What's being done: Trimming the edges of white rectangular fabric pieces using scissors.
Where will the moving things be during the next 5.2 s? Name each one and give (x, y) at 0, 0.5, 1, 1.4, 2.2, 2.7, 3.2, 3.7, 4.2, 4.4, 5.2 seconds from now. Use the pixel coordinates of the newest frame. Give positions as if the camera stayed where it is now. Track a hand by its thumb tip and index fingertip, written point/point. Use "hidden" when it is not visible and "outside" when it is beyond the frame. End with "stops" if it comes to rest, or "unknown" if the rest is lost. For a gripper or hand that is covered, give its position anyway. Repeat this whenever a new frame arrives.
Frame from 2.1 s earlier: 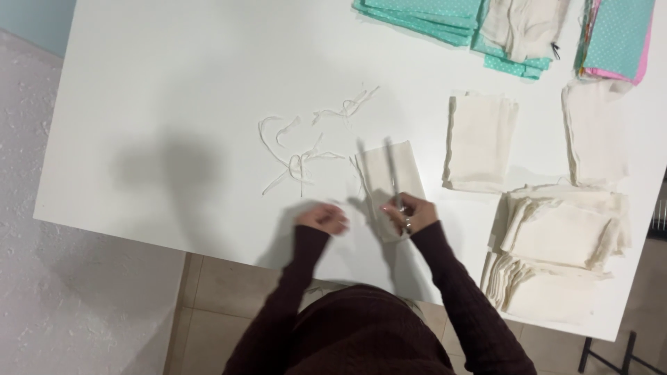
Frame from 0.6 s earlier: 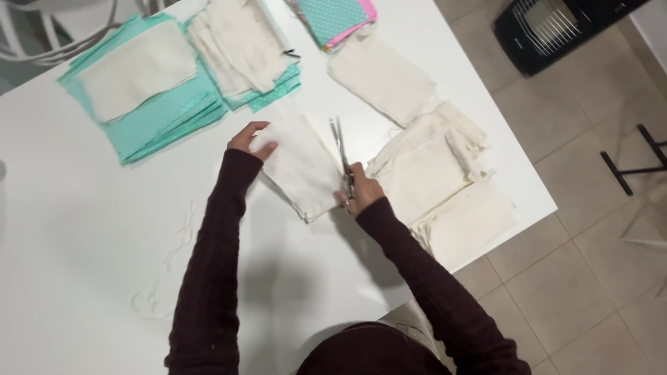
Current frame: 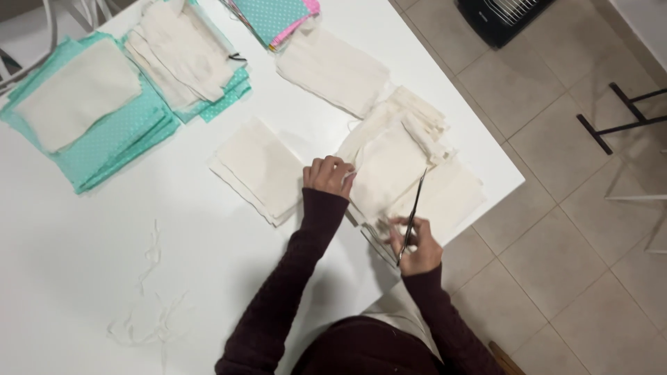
metal scissors: (412, 221) (438, 133) (420, 178) (311, 250) (316, 285) (318, 287) (277, 271) (308, 287) (330, 328) (323, 325) (307, 321)
white rectangular fabric piece: (388, 169) (379, 163) (330, 226) (302, 266) (280, 264) (265, 267) (263, 280) (274, 269) stops
left hand: (355, 176)/(351, 172) (361, 181)/(359, 180) (288, 237)/(284, 238) (282, 310)/(271, 307) (282, 304)/(285, 303) (284, 316)/(281, 312) (227, 333)/(218, 327) (239, 306)/(240, 298) (286, 323)/(288, 319) stops
right hand: (392, 231)/(403, 222) (416, 150)/(429, 135) (400, 193)/(411, 176) (320, 275)/(317, 256) (332, 307)/(323, 293) (325, 305)/(317, 294) (297, 295)/(286, 275) (307, 320)/(315, 300) (341, 353)/(347, 341) (334, 350)/(341, 339) (318, 346)/(329, 339)

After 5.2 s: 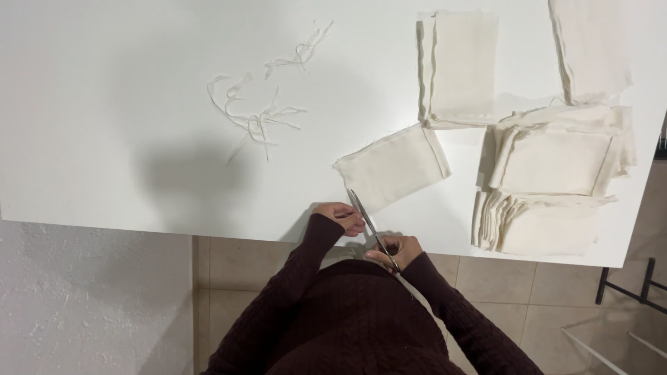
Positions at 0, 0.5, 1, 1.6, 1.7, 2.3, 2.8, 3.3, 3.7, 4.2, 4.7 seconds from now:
metal scissors: (374, 231) (368, 222) (364, 212) (359, 198) (360, 198) (412, 180) (441, 184) (437, 162) (428, 135) (397, 194) (399, 193)
white rectangular fabric piece: (394, 168) (392, 166) (391, 165) (392, 163) (392, 162) (390, 163) (389, 174) (396, 171) (396, 117) (375, 144) (377, 138)
thin white fabric strip: hidden hidden (345, 190) (342, 183) (342, 184) (254, 121) hidden hidden hidden hidden hidden
left hand: (358, 217)/(357, 216) (357, 219)/(356, 218) (359, 219)/(357, 218) (359, 221)/(357, 216) (359, 220)/(357, 216) (269, 144)/(263, 130) (353, 173)/(348, 153) (412, 152)/(410, 136) (379, 98)/(382, 92) (339, 188)/(354, 182) (350, 178)/(363, 163)
right hand: (369, 256)/(381, 259) (364, 247)/(376, 251) (359, 236)/(371, 240) (354, 222)/(366, 226) (356, 221)/(368, 225) (404, 198)/(406, 188) (422, 199)/(432, 193) (423, 184)/(440, 175) (413, 132)/(429, 128) (385, 215)/(400, 194) (383, 217)/(399, 199)

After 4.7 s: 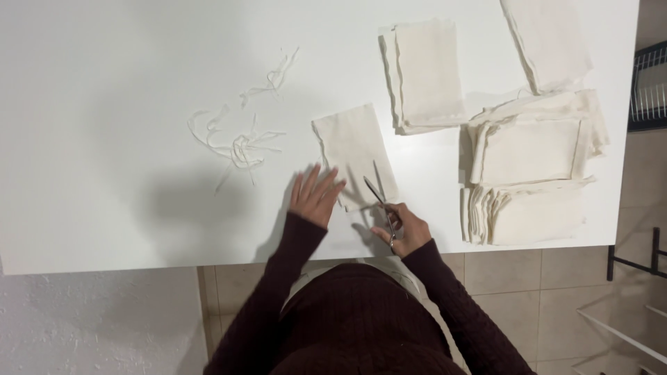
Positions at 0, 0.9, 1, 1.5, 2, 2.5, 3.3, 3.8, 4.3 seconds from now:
metal scissors: (385, 205) (372, 255) (371, 252) (363, 245) (361, 242) (359, 235) (351, 219) (350, 213) (347, 204)
left hand: (335, 197)/(345, 182) (339, 203)/(340, 192) (341, 214)/(339, 201) (339, 210)/(338, 214) (343, 211)/(341, 212) (342, 210)/(340, 211) (340, 216)/(339, 216) (338, 218)/(338, 217) (342, 223)/(339, 219)
right hand: (372, 231)/(386, 210) (370, 281)/(380, 280) (365, 275)/(376, 277) (357, 268)/(367, 271) (353, 266)/(366, 268) (351, 257)/(364, 262) (345, 242)/(358, 248) (343, 235)/(356, 241) (341, 226)/(353, 232)

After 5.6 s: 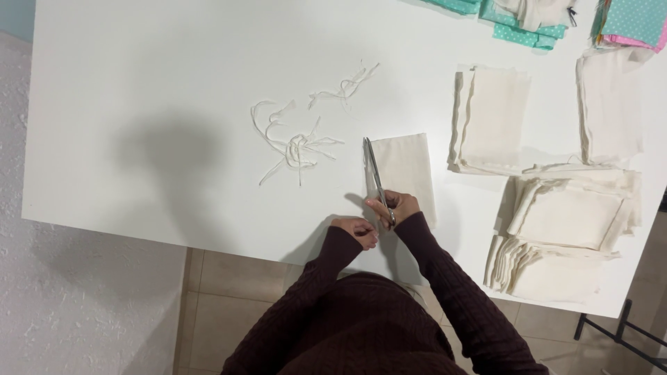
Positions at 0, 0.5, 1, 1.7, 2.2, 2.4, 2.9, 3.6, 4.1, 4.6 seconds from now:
metal scissors: (379, 185) (405, 189) (436, 203) (549, 147) (616, 260) (616, 269) (584, 271) (480, 187) (429, 200) (434, 192)
white rectangular fabric piece: (402, 177) (402, 177) (403, 182) (525, 110) (502, 110) stops
white rectangular fabric piece: (569, 216) (569, 216) (569, 216) (569, 216) (569, 216) (561, 211) (535, 226) (416, 177) (399, 184) (400, 176)
thin white fabric strip: (368, 193) (302, 154) hidden hidden hidden hidden hidden hidden hidden hidden
left hand: (375, 238)/(374, 235) (298, 168)/(297, 166) (390, 155)/(385, 128) (522, 72)/(529, 58) (552, 193)/(561, 180) (548, 187)/(549, 179) (587, 215)/(584, 205) (392, 206)/(384, 178) (388, 205)/(401, 185) (385, 216)/(387, 150)
right hand: (368, 202)/(380, 215) (393, 214)/(402, 203) (416, 219)/(441, 210) (527, 160)/(541, 156) (590, 253)/(598, 258) (588, 262)/(596, 268) (574, 266)/(560, 264) (445, 197)/(466, 185) (411, 217)/(420, 204) (419, 207)/(430, 185)

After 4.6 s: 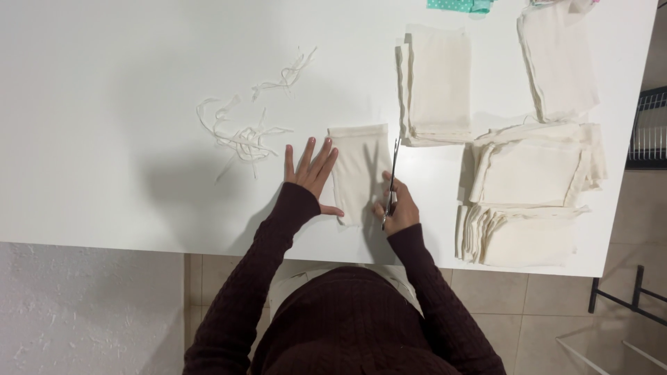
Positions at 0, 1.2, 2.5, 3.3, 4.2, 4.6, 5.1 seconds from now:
metal scissors: (391, 185) (365, 277) (357, 272) (354, 250) (351, 230) (350, 222) (349, 211)
left hand: (346, 216)/(337, 150) (346, 240)/(343, 239) stops
right hand: (377, 203)/(386, 179) (358, 301)/(366, 307) (347, 295)/(355, 299) (344, 271)/(352, 278) (341, 249)/(350, 261) (340, 241)/(352, 254) (340, 230)/(352, 244)

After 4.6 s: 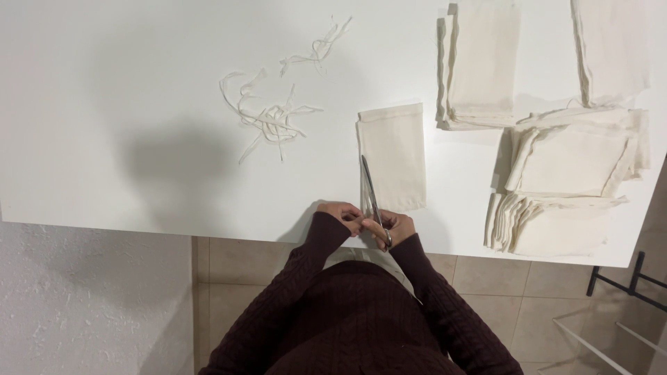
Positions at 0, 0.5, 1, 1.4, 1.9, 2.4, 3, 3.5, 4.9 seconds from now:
metal scissors: (374, 202) (374, 191) (371, 180) (371, 171) (391, 170) (451, 183) (394, 200) (441, 189) (372, 246)
white rectangular fabric piece: (393, 157) (394, 159) (393, 158) (394, 159) (393, 159) (393, 159) (387, 161) (393, 178) (399, 177)
thin white fabric strip: (363, 193) (363, 186) (361, 183) (361, 178) (329, 170) hidden hidden hidden hidden
left hand: (365, 224)/(361, 219) (366, 224)/(361, 218) (364, 227)/(361, 224) (364, 229)/(360, 226) (322, 187)/(320, 182) (319, 147)/(315, 122) (359, 150)/(377, 154) (345, 134)/(361, 132) (357, 221)/(355, 220)
right hand: (364, 221)/(375, 234) (364, 210)/(375, 224) (361, 200)/(371, 211) (361, 192)/(370, 202) (380, 195)/(389, 196) (433, 199)/(435, 185) (387, 222)/(382, 201) (424, 202)/(430, 182) (364, 270)/(369, 270)

